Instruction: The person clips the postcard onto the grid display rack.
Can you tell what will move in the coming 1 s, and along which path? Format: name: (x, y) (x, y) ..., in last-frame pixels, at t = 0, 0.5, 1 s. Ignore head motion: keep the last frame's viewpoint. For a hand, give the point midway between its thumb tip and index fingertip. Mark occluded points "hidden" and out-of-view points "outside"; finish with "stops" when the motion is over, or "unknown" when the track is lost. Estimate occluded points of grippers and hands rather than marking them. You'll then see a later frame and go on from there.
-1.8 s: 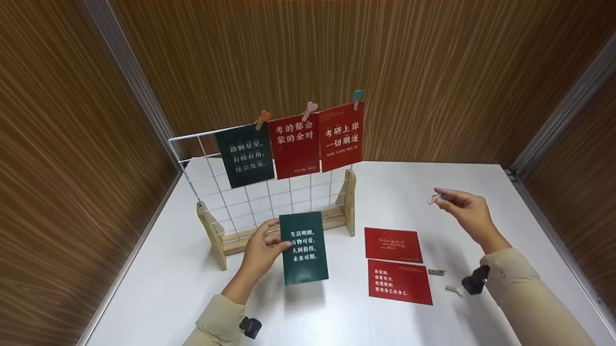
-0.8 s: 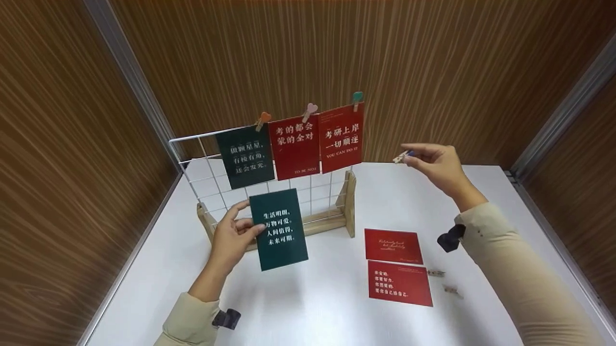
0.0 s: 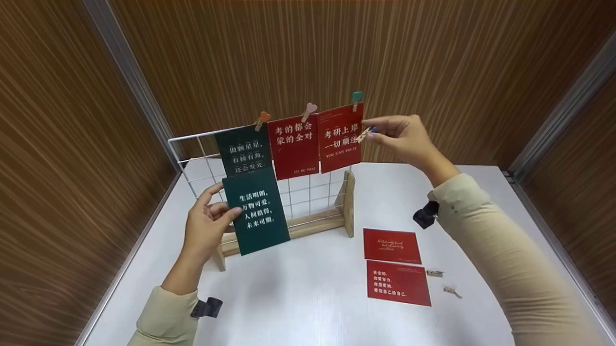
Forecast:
dark green postcard with four lines of white text: (256, 210) (237, 198) (224, 187)
wooden clothespin with blue heart: (366, 134) (335, 132) (306, 134)
left hand: (237, 193) (216, 182) (202, 172)
right hand: (371, 129) (340, 126) (310, 130)

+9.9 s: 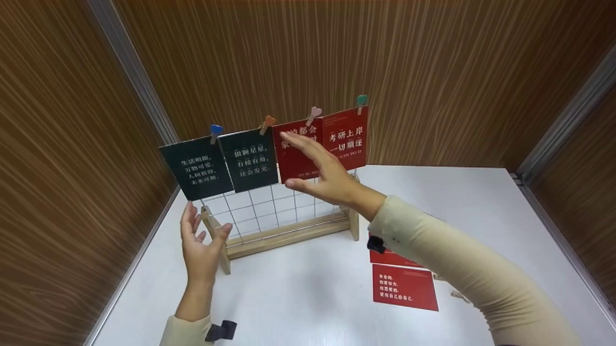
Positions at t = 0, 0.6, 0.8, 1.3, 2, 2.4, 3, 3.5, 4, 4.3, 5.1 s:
left hand: (216, 211) (255, 227) (268, 230) (299, 237) (341, 246) (364, 250) (387, 262) (386, 267) stops
right hand: (289, 156) (333, 176) (345, 180) (374, 194) (418, 208) (433, 219) (448, 237) (448, 251) (446, 267) (446, 272) (448, 276)

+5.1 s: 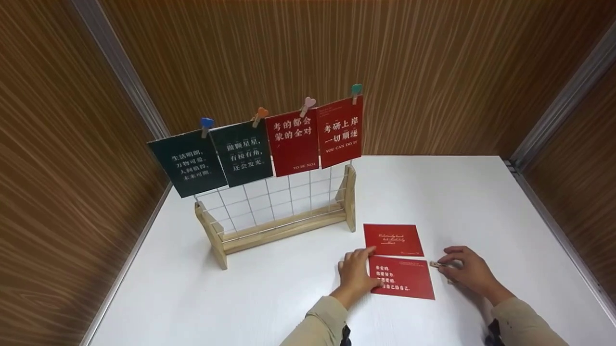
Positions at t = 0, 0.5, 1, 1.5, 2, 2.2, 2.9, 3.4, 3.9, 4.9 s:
red horizontal postcard with white Chinese text: (400, 277) (400, 278) (399, 277) (397, 277) (391, 278) (388, 277) (377, 272) (360, 259) (348, 244) (337, 226)
wooden clothespin with dark green heart: (438, 264) (439, 263) (441, 261) (448, 252) (445, 249) (442, 249) (434, 245) (424, 231) (407, 220) (383, 198)
left hand: (384, 262) (384, 261) (382, 259) (378, 259) (374, 264) (371, 264) (360, 259) (343, 246) (332, 234) (320, 217)
right hand: (444, 264) (444, 263) (444, 259) (451, 254) (447, 249) (445, 249) (440, 240) (430, 228) (416, 216) (392, 197)

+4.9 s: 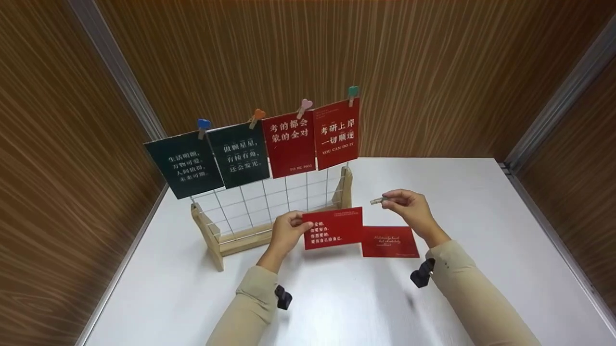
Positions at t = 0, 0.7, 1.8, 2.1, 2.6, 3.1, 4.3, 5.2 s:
red horizontal postcard with white Chinese text: (333, 228) (325, 213) (316, 200) (315, 198) (315, 198) (314, 196) stops
wooden clothespin with dark green heart: (379, 200) (363, 186) (342, 176) (340, 175) (336, 175) stops
left hand: (316, 218) (308, 206) (299, 194) (298, 192) (298, 192) stops
right hand: (388, 198) (374, 184) (352, 172) (349, 171) (346, 171) (345, 171) stops

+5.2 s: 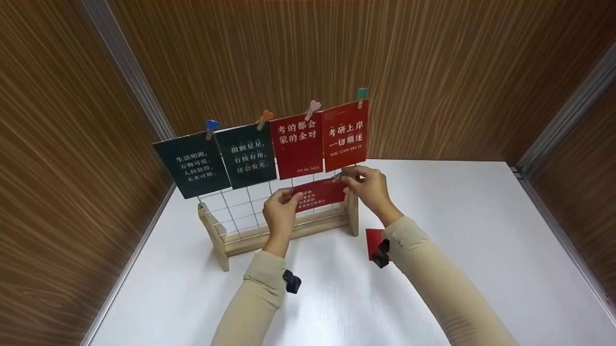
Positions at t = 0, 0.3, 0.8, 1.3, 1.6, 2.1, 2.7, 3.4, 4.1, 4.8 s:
left hand: (303, 189) (299, 191) (299, 200) (306, 207) (310, 211) (322, 219) (350, 230) (369, 239) (377, 242) (379, 242)
right hand: (348, 172) (351, 172) (365, 175) (386, 183) (399, 191) (414, 202) (428, 212) (442, 225) (453, 241) (458, 262)

